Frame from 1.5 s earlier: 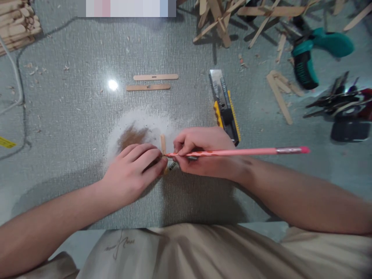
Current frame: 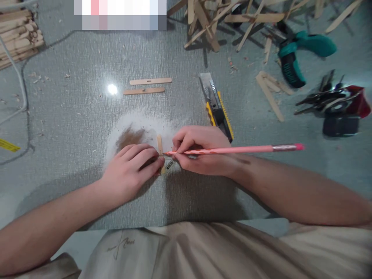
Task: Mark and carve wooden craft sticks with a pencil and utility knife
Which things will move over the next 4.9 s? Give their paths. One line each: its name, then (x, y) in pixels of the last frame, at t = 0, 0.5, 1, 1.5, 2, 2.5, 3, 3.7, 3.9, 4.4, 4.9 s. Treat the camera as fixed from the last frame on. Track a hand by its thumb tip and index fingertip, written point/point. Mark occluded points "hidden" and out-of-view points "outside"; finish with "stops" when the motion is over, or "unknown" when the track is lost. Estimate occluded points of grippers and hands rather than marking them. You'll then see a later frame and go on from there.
pink pencil: (232, 150) (240, 148) (190, 165) (190, 165) (193, 169) (193, 171) (193, 170) (194, 171) (222, 170) (196, 171) (233, 163)
clear plastic triangle ruler: (164, 162) (165, 163) (162, 159) (154, 155) (153, 150) (153, 147) stops
left hand: (158, 168)/(163, 162) (155, 166)/(163, 163) (162, 176)/(162, 167) (155, 166)/(161, 159) (156, 163)/(159, 154) (157, 161)/(159, 150) stops
right hand: (174, 153)/(183, 157) (177, 150)/(185, 153) (172, 151)/(162, 148) (172, 151)/(160, 148) (174, 156)/(172, 159) (173, 158)/(168, 159) (173, 157)/(168, 159) (173, 157)/(170, 161) (184, 150)/(174, 158) (174, 155)/(172, 160) (185, 148)/(178, 152)

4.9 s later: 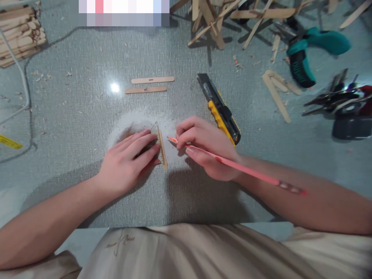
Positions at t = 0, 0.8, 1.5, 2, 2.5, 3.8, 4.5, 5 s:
pink pencil: (235, 165) (232, 160) (230, 159) (231, 157) (232, 156) (209, 128) (232, 164) (239, 171)
clear plastic triangle ruler: (154, 146) (154, 146) (154, 146) (154, 145) (154, 146) (148, 144) (145, 139) (142, 137)
left hand: (158, 160)/(160, 149) (158, 160)/(160, 149) (158, 157)/(160, 148) (155, 156)/(155, 153) (154, 156)/(154, 153) (156, 160)/(158, 153) (167, 185)/(169, 154) (165, 181)/(167, 154)
right hand: (186, 148)/(178, 153) (175, 151)/(183, 156) (175, 150)/(185, 158) (176, 151)/(188, 159) (177, 152)/(187, 160) (184, 149)/(182, 137) (198, 155)/(182, 157) (175, 155)/(187, 162)

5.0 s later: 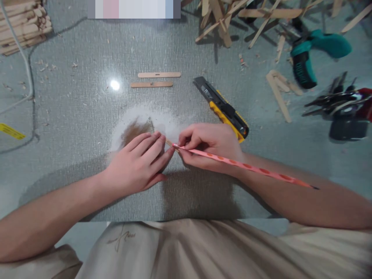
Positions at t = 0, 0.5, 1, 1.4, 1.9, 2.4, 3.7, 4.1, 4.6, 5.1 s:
pink pencil: (244, 165) (243, 156) (242, 155) (242, 154) (239, 157) (238, 151) (183, 99) (182, 97) (179, 122) (177, 141)
wooden craft stick: (171, 144) (171, 144) (171, 143) (171, 143) (171, 143) (170, 141) hidden hidden (159, 130) (159, 130)
clear plastic triangle ruler: (148, 131) (148, 131) (148, 131) (148, 131) (148, 131) (148, 131) hidden hidden (138, 166) (133, 144)
left hand: (168, 176)/(171, 149) (168, 174)/(171, 149) (168, 174)/(171, 149) (167, 173)/(171, 150) (168, 174)/(171, 150) (168, 177)/(169, 149) (128, 140)/(121, 122) (128, 133)/(123, 118) (140, 149)/(137, 142) (124, 117)/(125, 115)
right hand: (179, 150)/(192, 156) (178, 145)/(188, 153) (176, 146)/(187, 154) (176, 146)/(187, 154) (176, 147)/(186, 154) (175, 145)/(191, 151) (165, 103)/(169, 85) (165, 101)/(170, 85) (167, 113)/(165, 103) (177, 150)/(157, 142)

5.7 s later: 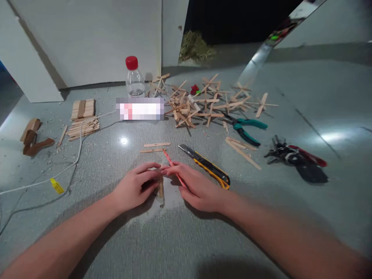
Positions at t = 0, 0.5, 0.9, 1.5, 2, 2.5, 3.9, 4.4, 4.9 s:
pink pencil: (175, 171) (182, 172) (176, 181) (210, 144) (217, 132) (221, 138) (172, 181) (174, 178) (175, 178)
wooden craft stick: (162, 188) (165, 183) (165, 183) (164, 181) (164, 181) (164, 182) (166, 192) stops
clear plastic triangle ruler: (155, 190) (158, 186) (158, 186) (157, 188) (157, 189) (160, 187) (160, 196) (160, 193) (161, 192)
yellow and black utility knife: (205, 166) (205, 166) (205, 166) (209, 159) (215, 147) (219, 146) (223, 149) stops
left hand: (155, 182)/(162, 180) (162, 191)/(161, 179) (166, 203)/(162, 174) (161, 205)/(164, 180) (161, 211)/(160, 179) (165, 197)/(164, 177) (168, 211)/(165, 182) stops
right hand: (182, 188)/(165, 178) (188, 189)/(173, 180) (186, 199)/(166, 192) (208, 164)/(202, 158) (215, 149)/(208, 144) (213, 150)/(210, 145) (187, 200)/(171, 196) (192, 197)/(174, 196) (193, 198)/(173, 195)

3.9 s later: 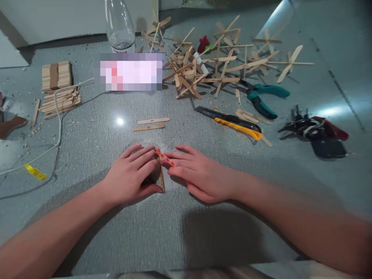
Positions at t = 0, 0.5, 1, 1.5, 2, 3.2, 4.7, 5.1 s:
pink pencil: (169, 161) (171, 158) (172, 158) (172, 158) (192, 173) (224, 168) (225, 176) (224, 175)
right hand: (185, 181)/(168, 177) (190, 177)/(171, 177) (191, 178)/(170, 177) (191, 178)/(171, 178) (193, 175)/(173, 170) (178, 166)/(177, 169) (173, 169)/(184, 172) (173, 169)/(185, 173)

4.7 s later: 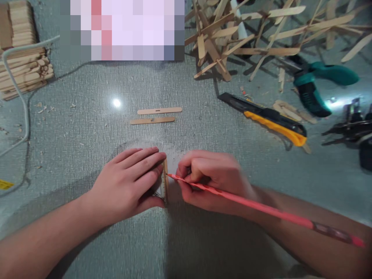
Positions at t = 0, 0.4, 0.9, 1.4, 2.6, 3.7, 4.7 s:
pink pencil: (264, 208) (264, 207) (268, 210) (268, 210) (265, 209) (265, 208) (204, 210)
right hand: (181, 180)/(197, 189) (181, 180)/(199, 190) (182, 181)/(202, 191) (181, 182)/(200, 191) (182, 181)/(199, 191) (181, 182)/(200, 191) (180, 176)/(170, 174)

